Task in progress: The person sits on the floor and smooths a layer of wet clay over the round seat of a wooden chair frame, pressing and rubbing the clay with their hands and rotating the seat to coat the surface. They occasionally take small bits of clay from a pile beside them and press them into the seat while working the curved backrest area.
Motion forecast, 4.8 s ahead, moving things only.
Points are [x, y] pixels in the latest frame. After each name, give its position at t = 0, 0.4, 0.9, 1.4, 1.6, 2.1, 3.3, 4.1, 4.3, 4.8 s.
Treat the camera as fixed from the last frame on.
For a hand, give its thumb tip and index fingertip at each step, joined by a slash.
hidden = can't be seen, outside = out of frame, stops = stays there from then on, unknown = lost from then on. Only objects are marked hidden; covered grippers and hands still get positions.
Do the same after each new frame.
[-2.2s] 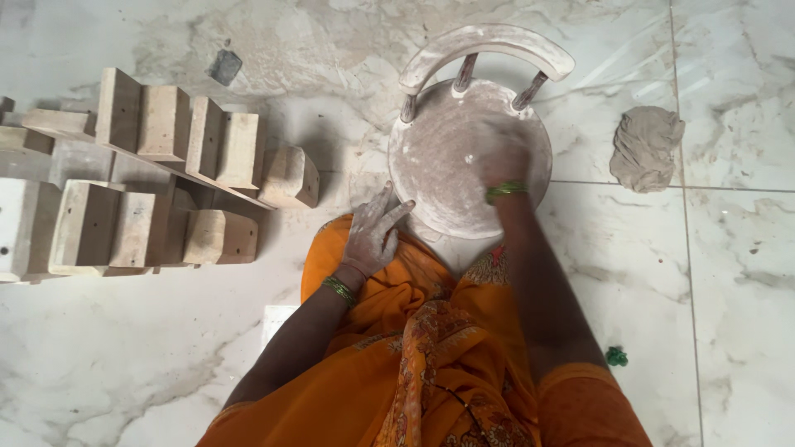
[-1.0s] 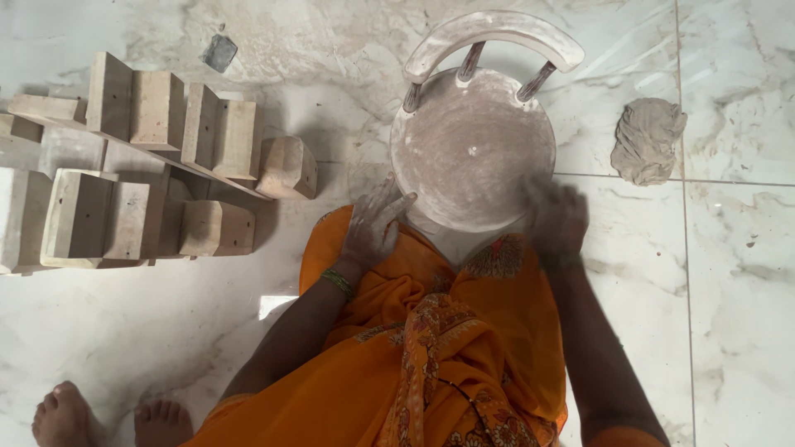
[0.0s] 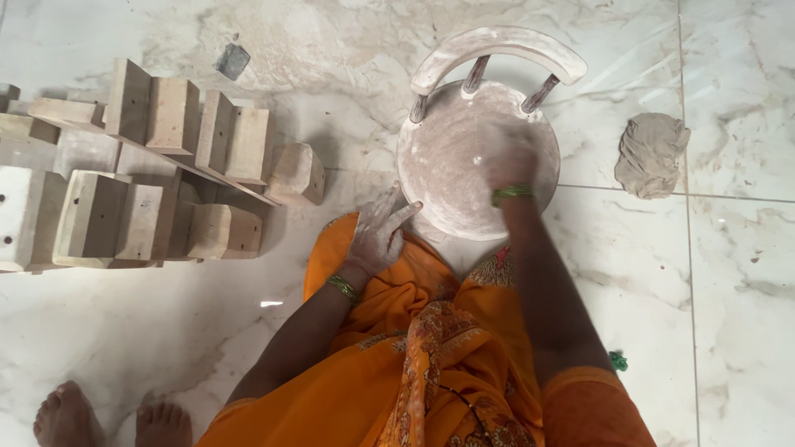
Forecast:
small round wooden chair with curved backrest: [478, 149] [481, 150] [480, 145] [476, 144] [483, 150] [490, 156] [493, 160] stops
small grey sandpaper piece: hidden hidden hidden [556, 203] [570, 195] hidden hidden hidden hidden hidden
left hand: [396, 231]/[418, 204] [397, 230]/[419, 205] [407, 226]/[428, 196] [485, 220]/[529, 205] [440, 209]/[479, 212] [399, 184]/[390, 146] [437, 218]/[401, 182] [442, 220]/[427, 206] [442, 224]/[424, 203] [442, 224]/[403, 184]
right hand: [491, 141]/[488, 131] [506, 180]/[500, 167] [492, 242]/[490, 224] [565, 205]/[565, 199] [573, 200]/[572, 199] [503, 232]/[495, 220] [470, 188]/[461, 174] [481, 144]/[482, 128] [444, 169]/[435, 153] [444, 145]/[436, 127]

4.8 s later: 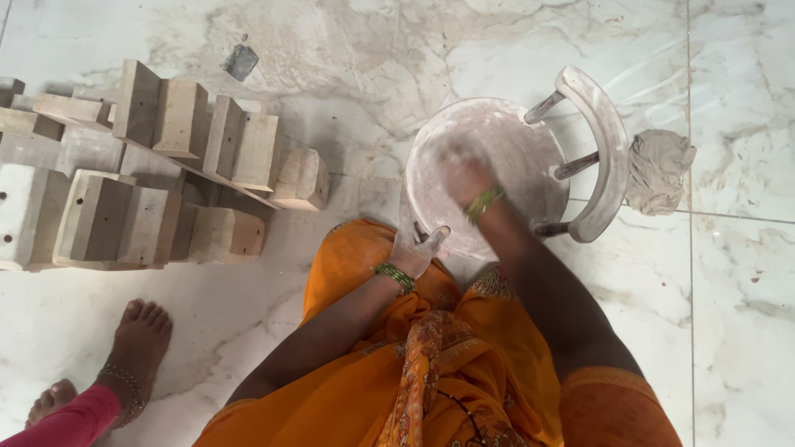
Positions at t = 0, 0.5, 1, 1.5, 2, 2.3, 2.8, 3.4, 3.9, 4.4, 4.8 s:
small round wooden chair with curved backrest: [501, 174] [501, 175] [500, 173] [502, 169] [502, 176] [493, 180] [491, 184] stops
left hand: [445, 232]/[406, 190] [444, 231]/[403, 187] [442, 229]/[399, 184] [460, 231]/[418, 199] [425, 196]/[417, 185] [429, 231]/[419, 227] [433, 230]/[412, 216] [421, 235]/[414, 205] stops
right hand: [449, 153]/[442, 135] [448, 137]/[444, 115] [443, 138]/[434, 126] [494, 194]/[489, 182] [509, 214]/[502, 199] [478, 209]/[461, 194] [472, 170]/[460, 146] [467, 139]/[466, 125] [468, 135]/[462, 122] [474, 134]/[473, 126] [476, 160]/[472, 142]

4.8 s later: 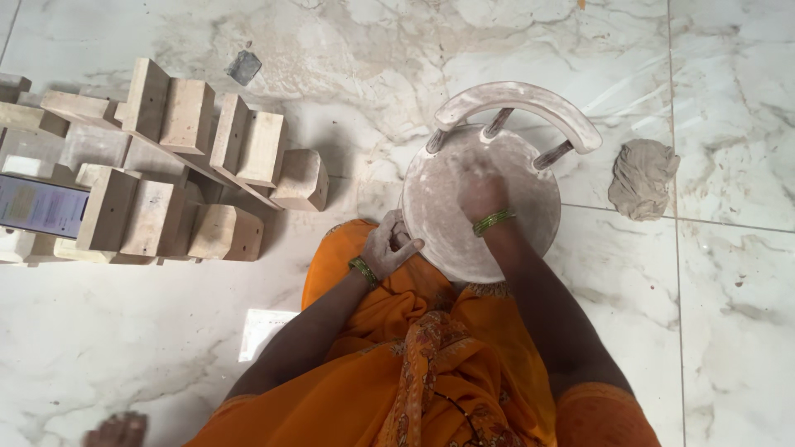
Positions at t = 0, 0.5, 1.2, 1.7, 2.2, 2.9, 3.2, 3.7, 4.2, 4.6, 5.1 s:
small grey sandpaper piece: hidden hidden hidden hidden hidden [533, 196] [556, 189] [538, 186] [552, 184] [540, 186] [514, 206]
right hand: [470, 167]/[467, 150] [467, 177]/[461, 167] [500, 147]/[509, 137] [503, 148]/[510, 141] [507, 148]/[517, 137] [534, 197]/[543, 193] [549, 198]/[554, 184] [543, 190]/[547, 177] [545, 186]/[547, 179] [548, 190]/[548, 180] [536, 231]/[533, 214]

